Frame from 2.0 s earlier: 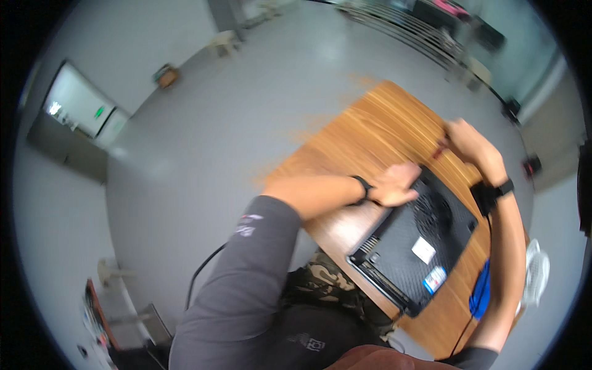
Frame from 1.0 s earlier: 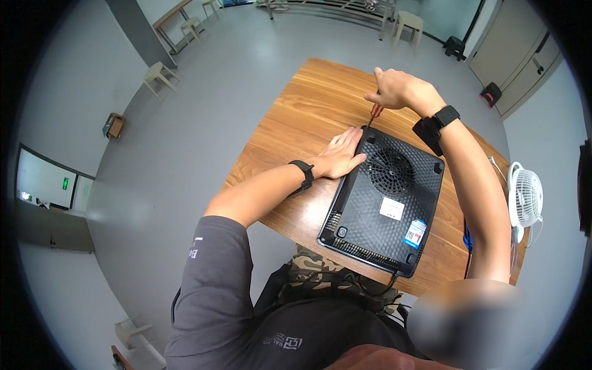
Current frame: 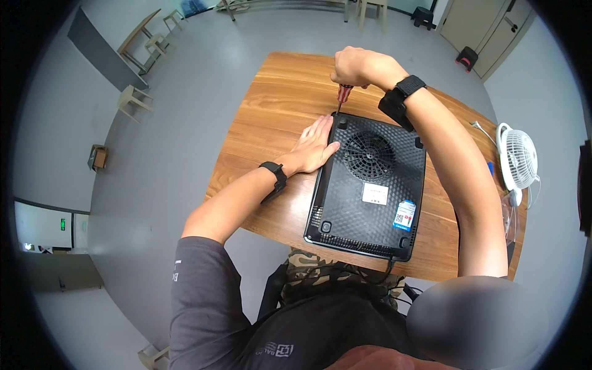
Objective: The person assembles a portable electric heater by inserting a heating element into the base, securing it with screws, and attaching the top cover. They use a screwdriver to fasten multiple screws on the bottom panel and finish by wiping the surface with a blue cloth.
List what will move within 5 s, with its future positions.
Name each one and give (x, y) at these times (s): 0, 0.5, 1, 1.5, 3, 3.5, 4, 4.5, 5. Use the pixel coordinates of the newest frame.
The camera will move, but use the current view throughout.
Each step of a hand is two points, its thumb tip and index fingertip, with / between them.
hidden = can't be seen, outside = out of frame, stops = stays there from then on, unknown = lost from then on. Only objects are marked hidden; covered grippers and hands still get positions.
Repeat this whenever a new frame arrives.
right hand: (337, 74)/(352, 80) (342, 90)/(348, 79) (335, 80)/(355, 80) (330, 79)/(350, 78) (338, 90)/(350, 76) (336, 89)/(353, 83) (347, 85)/(349, 96) (348, 96)/(350, 94) (338, 93)/(347, 86)

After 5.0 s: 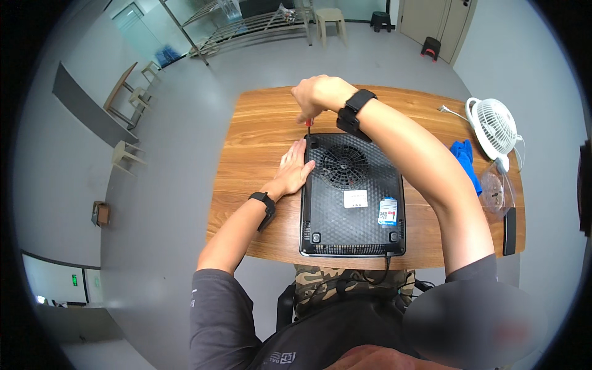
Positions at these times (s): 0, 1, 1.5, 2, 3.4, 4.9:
red and white screwdriver: (309, 119) (306, 100) (426, 144) (417, 146) (426, 135) (426, 135)
blue cloth: (464, 164) (464, 164) (464, 164) (464, 164) (453, 190) (376, 195)
right hand: (303, 118)/(311, 109) (300, 94)/(322, 87) (431, 147)/(439, 146) (417, 157)/(424, 151) (449, 180)/(456, 162) (365, 206)/(362, 181)

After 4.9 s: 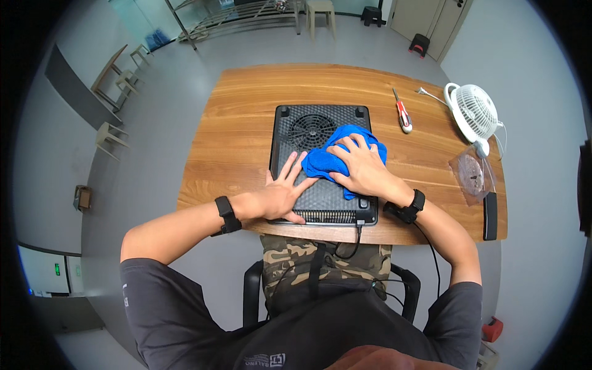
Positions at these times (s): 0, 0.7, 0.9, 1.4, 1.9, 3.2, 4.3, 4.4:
blue cloth: (343, 159) (349, 204) (357, 207) (356, 165) (370, 116) (286, 109) (281, 130) (283, 129)
right hand: (334, 176)/(331, 150) (351, 229)/(335, 222) (370, 229)/(354, 212) (363, 153)/(371, 131) (376, 94)/(385, 80) (268, 105)/(273, 99) (286, 152)/(275, 137) (286, 148)/(276, 134)

